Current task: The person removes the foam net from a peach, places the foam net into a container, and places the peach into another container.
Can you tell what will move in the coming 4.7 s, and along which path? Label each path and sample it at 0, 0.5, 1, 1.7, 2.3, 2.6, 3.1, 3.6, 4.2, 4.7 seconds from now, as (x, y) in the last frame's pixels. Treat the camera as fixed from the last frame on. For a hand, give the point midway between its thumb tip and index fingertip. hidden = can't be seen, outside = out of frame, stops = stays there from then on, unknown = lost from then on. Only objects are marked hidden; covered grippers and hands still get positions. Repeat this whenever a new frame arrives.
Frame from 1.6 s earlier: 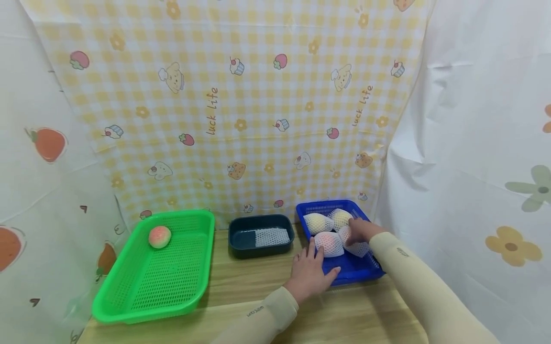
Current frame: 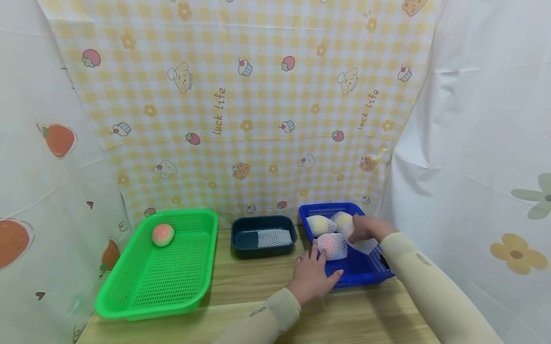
yellow-pink peach: (360, 241) (350, 234) (310, 239) (273, 262) (265, 283) (263, 288) (264, 289) (269, 288) stops
white foam net: (363, 244) (352, 237) (311, 241) (272, 262) (263, 283) (261, 288) (263, 289) (268, 289) stops
right hand: (351, 230) (344, 231) (311, 240) (271, 265) (261, 285) (259, 289) (258, 289) (267, 283) (276, 284) (268, 289)

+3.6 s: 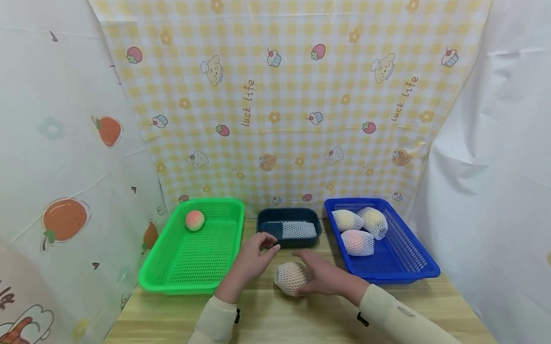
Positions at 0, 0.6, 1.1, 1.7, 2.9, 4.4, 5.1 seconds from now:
yellow-pink peach: (292, 279) (294, 278) (292, 278) (291, 278) (298, 252) (285, 251) (282, 251)
white foam net: (291, 279) (294, 278) (292, 278) (290, 278) (299, 252) (291, 251) (291, 251)
right hand: (290, 274) (299, 275) (291, 280) (289, 279) (296, 254) (291, 256) (295, 259)

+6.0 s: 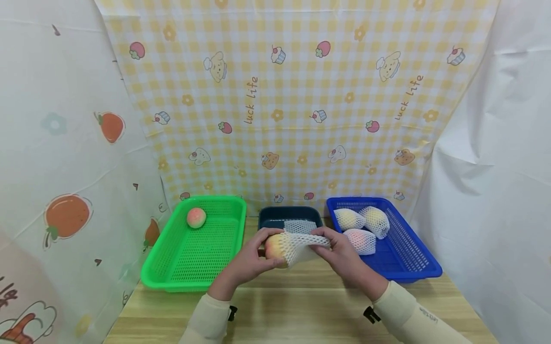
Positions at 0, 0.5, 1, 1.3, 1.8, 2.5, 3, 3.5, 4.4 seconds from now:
yellow-pink peach: (279, 248) (276, 248) (272, 248) (271, 248) (270, 248) (265, 247) (264, 248) (263, 249) (267, 247)
white foam net: (300, 246) (307, 229) (297, 217) (290, 211) (282, 209) (271, 213) (274, 224) (276, 226) (283, 225)
left hand: (281, 247) (277, 245) (274, 244) (273, 245) stops
right hand: (306, 244) (314, 225) (303, 213) (295, 207) (287, 207) (277, 210) (280, 230) (279, 231) (284, 219)

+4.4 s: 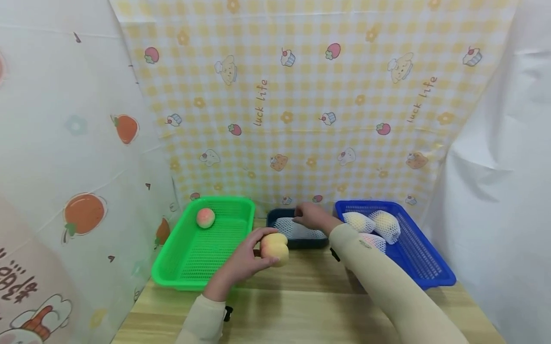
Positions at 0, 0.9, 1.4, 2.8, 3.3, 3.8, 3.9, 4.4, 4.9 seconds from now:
yellow-pink peach: (275, 248) (283, 249) (283, 253) (233, 218) (222, 211) (224, 213) (224, 214) (227, 218) (228, 218)
left hand: (276, 246) (284, 248) (284, 250) (230, 215) (219, 206) (219, 210) (220, 213) stops
right hand: (291, 221) (312, 244) (309, 253) (311, 267) (311, 271) (311, 274) (312, 274) (314, 277) (315, 279)

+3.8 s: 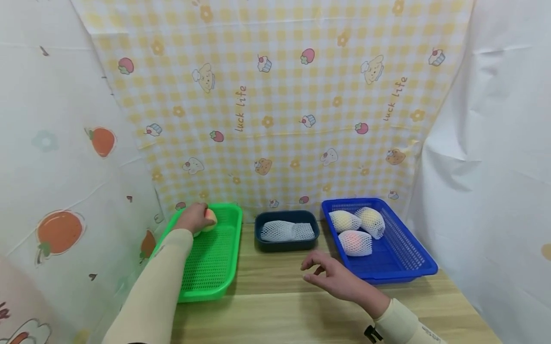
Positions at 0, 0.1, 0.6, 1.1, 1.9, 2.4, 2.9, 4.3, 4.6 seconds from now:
left hand: (206, 218) (207, 221) (209, 221) (211, 220) (212, 221) (220, 214) (256, 224) (356, 256) (356, 257)
right hand: (300, 274) (300, 275) (302, 277) (304, 280) (305, 282) (310, 279) (323, 271) (366, 245) (359, 237)

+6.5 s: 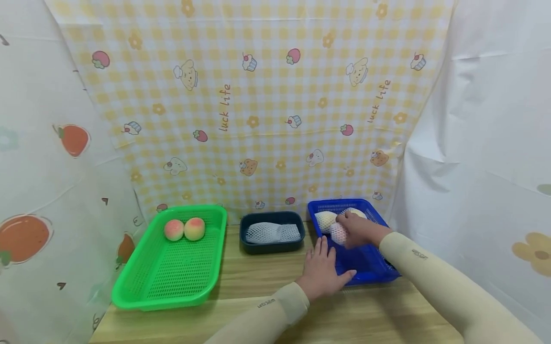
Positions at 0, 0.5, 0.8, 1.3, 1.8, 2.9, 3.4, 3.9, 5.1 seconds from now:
pink peach in white foam net: (341, 234) (335, 226) (331, 228) (313, 237) (293, 245) (275, 280) (276, 280) (279, 283) (277, 276)
left hand: (342, 260) (341, 258) (317, 249) (275, 244) (255, 243) (255, 248) (257, 250) (259, 251) (254, 247)
right hand: (338, 235) (334, 227) (328, 231) (308, 240) (287, 250) (271, 282) (271, 282) (279, 279) (274, 274)

